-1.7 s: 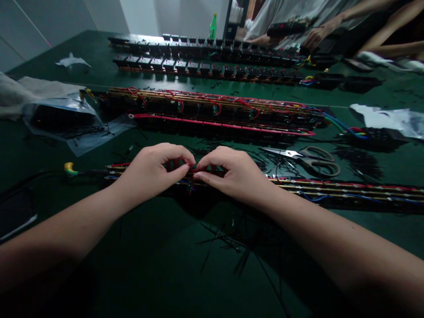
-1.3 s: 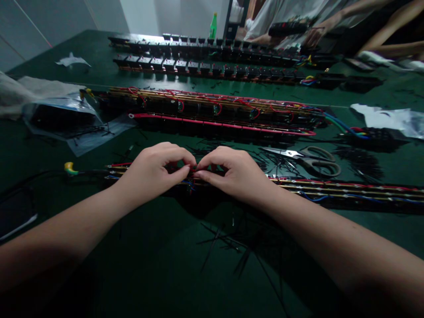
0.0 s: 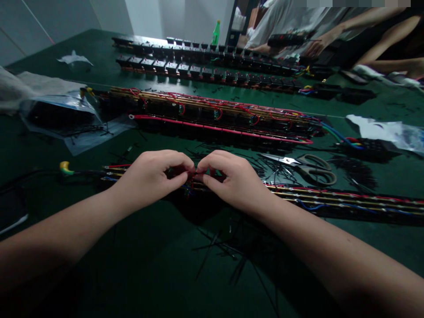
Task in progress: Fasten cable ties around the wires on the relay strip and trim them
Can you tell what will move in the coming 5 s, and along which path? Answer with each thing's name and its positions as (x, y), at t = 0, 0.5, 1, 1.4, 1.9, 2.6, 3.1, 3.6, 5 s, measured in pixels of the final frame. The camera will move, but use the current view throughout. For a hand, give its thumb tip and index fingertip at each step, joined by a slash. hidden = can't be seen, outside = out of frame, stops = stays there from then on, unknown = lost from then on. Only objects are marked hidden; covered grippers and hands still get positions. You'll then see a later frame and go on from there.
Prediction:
black cable tie: (195, 173) (194, 174) (196, 172) (196, 173) (196, 172) (196, 173) (197, 173) (197, 173) (189, 163)
right hand: (203, 174)/(199, 175) (203, 173)/(195, 175) (202, 173)/(200, 179) (203, 173)/(201, 179) (203, 173)/(200, 178) (204, 171)/(200, 177) (205, 170)/(202, 177) (206, 170)/(201, 177) (199, 177)/(189, 177)

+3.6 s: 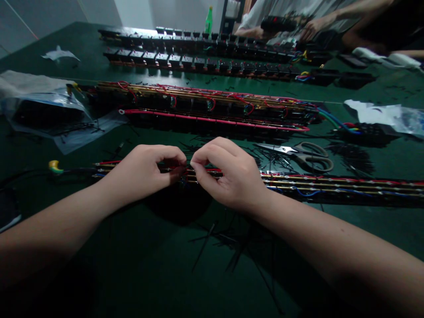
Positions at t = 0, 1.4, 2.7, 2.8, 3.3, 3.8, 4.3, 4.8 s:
black cable tie: (189, 164) (182, 155) stops
black cable tie: hidden hidden hidden hidden hidden hidden (212, 231) (191, 203)
left hand: (184, 171)/(184, 171) (181, 162)/(181, 163) (181, 163)/(180, 163) (180, 163)/(180, 162) (207, 216)/(198, 207) (207, 233)/(205, 226) (205, 226)/(202, 231) (184, 204)/(174, 214)
right hand: (197, 160)/(194, 168) (193, 170)/(183, 170) (193, 170)/(183, 170) (192, 170)/(183, 170) (193, 169)/(184, 171) (191, 169)/(183, 171) (191, 170)/(184, 172) (191, 161)/(190, 171)

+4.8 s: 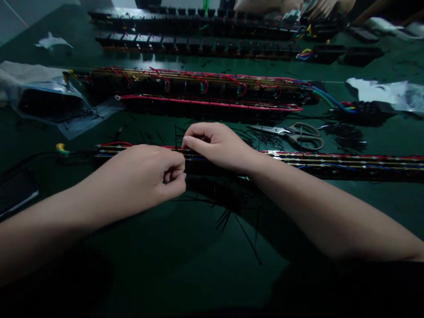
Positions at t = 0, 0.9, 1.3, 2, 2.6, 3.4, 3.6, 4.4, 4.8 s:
black cable tie: (185, 175) (186, 149) (188, 147) (188, 145) (185, 146) (179, 162) (180, 160) (183, 151) (183, 153)
left hand: (179, 175)/(170, 183) (181, 149)/(179, 155) (182, 147)/(180, 152) (185, 147)/(182, 148) (182, 148)/(181, 149) (182, 165)/(167, 171) (178, 172)/(166, 179) (173, 160)/(169, 166) (180, 156)/(180, 160)
right hand: (184, 138)/(184, 149) (184, 132)/(188, 144) (188, 125)/(187, 137) (188, 122)/(190, 130) (186, 128)/(188, 135) (184, 143)/(184, 148) (185, 144)/(184, 149) (184, 146)/(186, 150) (186, 149)/(183, 151)

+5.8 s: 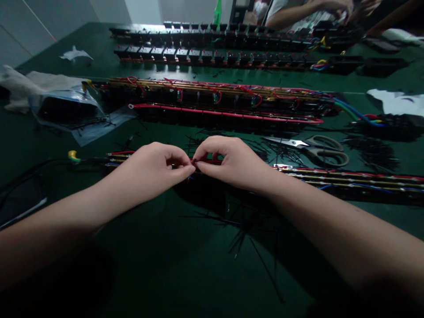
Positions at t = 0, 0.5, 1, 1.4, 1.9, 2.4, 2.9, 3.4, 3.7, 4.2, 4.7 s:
black cable tie: (194, 164) (193, 164) (194, 164) (192, 162) (192, 163) (192, 162) (191, 165) (189, 172) (188, 173) (192, 177) (192, 181)
left hand: (194, 169)/(190, 175) (195, 169)/(187, 178) (195, 168)/(188, 177) (194, 167)/(187, 174) (193, 168)/(186, 175) (194, 166)/(188, 165) (191, 170)/(186, 171) (184, 173)/(183, 173) (185, 174)/(183, 179) (185, 180)/(182, 184) (183, 185)/(185, 190)
right hand: (198, 163)/(195, 165) (199, 163)/(196, 167) (199, 163)/(196, 167) (198, 163)/(195, 168) (196, 162)/(193, 166) (196, 162)/(194, 165) (195, 161)/(194, 165) (197, 170)/(192, 164) (192, 181)/(189, 166) (186, 182)/(191, 166) (187, 177)/(191, 166)

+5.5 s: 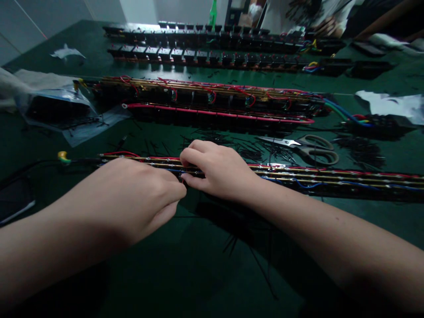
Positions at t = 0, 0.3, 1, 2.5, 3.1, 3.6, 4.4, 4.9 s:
black cable tie: hidden hidden hidden hidden (171, 166) (183, 160) (184, 153) (190, 158)
left hand: (171, 195)/(159, 209) (173, 195)/(162, 208) (175, 189)/(169, 201) (183, 212)/(180, 220) (168, 170)/(162, 171) (178, 170)/(175, 169) (159, 137)/(157, 140) (135, 151)/(136, 158)
right hand: (184, 174)/(185, 166) (185, 173)/(184, 164) (185, 173)/(183, 164) (185, 164)/(185, 166) (189, 151)/(188, 159) (188, 155)/(186, 157) (187, 152)/(189, 155) (195, 149)/(195, 153)

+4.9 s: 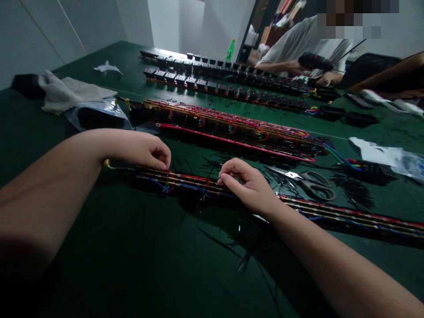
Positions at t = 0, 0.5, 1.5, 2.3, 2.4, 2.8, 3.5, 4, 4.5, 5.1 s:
black cable tie: (215, 182) (194, 171) (169, 181) (172, 169) stops
left hand: (167, 168)/(164, 173) (170, 170)/(165, 175) (177, 164)/(166, 169) unknown
right hand: (221, 175)/(220, 178) (197, 171)/(192, 177) (170, 186)/(174, 190) (176, 174)/(176, 177) stops

